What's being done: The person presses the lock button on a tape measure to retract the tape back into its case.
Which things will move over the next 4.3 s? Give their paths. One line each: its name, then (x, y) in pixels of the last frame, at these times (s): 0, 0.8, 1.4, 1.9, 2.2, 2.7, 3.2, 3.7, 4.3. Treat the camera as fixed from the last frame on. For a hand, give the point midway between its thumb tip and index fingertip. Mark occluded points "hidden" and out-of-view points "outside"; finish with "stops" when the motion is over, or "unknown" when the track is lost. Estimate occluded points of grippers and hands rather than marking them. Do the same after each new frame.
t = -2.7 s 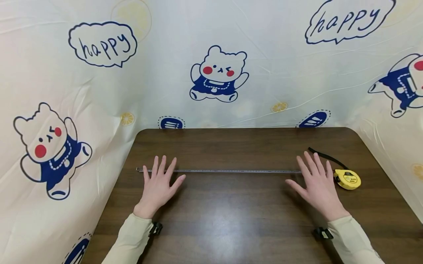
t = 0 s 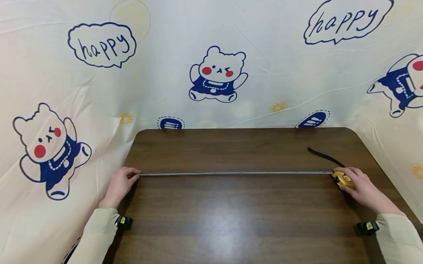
yellow tape measure: (345, 180) (346, 177) (346, 177) (345, 177) (342, 177) (338, 176) (333, 176) (328, 176) (323, 177)
left hand: (132, 175) (129, 175) (131, 173) (134, 173) (135, 173) (137, 173) (140, 173) (142, 173) (145, 172)
right hand: (333, 180) (335, 183) (334, 179) (333, 176) (331, 176) (327, 177) (322, 177) (317, 177) (312, 178)

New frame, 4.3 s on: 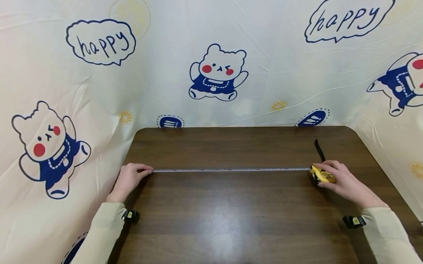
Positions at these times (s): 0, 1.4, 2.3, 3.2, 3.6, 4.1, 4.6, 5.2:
yellow tape measure: (323, 175) (313, 176) (308, 178) (301, 179) (298, 178) (294, 178) (290, 179) (286, 178)
left hand: (145, 171) (153, 171) (159, 171) (164, 172) (167, 171) (171, 172) (175, 172) (180, 171)
right hand: (312, 176) (300, 178) (295, 179) (287, 180) (284, 180) (281, 181) (277, 180) (274, 179)

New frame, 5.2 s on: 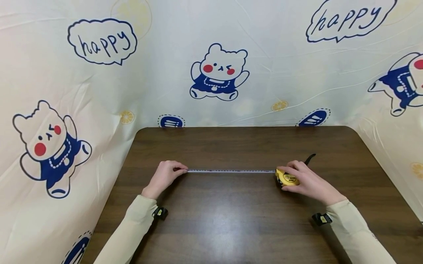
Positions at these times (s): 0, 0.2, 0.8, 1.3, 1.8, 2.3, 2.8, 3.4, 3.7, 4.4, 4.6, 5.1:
yellow tape measure: (288, 178) (286, 178) (282, 178) (279, 178) (275, 178) (271, 178) (268, 178) (263, 179) (261, 179) (255, 179) (253, 179) (250, 179)
left hand: (181, 171) (183, 170) (188, 170) (192, 171) (195, 171) (200, 171) (203, 172) (207, 172) (210, 173) (216, 172) (218, 172) (221, 173)
right hand: (275, 179) (272, 179) (269, 179) (266, 179) (262, 179) (257, 179) (254, 179) (250, 180) (248, 180) (242, 180) (240, 180) (237, 180)

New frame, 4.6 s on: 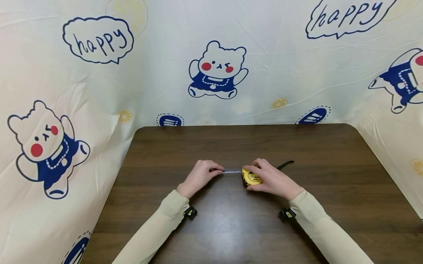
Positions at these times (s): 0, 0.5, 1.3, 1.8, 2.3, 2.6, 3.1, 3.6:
yellow tape measure: (252, 177) (250, 178) (245, 181) (245, 183) (245, 184) (249, 184) (274, 177) (286, 174)
left hand: (217, 171) (221, 172) (226, 174) (229, 175) (229, 176) (222, 176) (196, 173) (178, 172)
right hand: (239, 179) (237, 179) (233, 181) (233, 183) (233, 186) (239, 185) (263, 178) (276, 175)

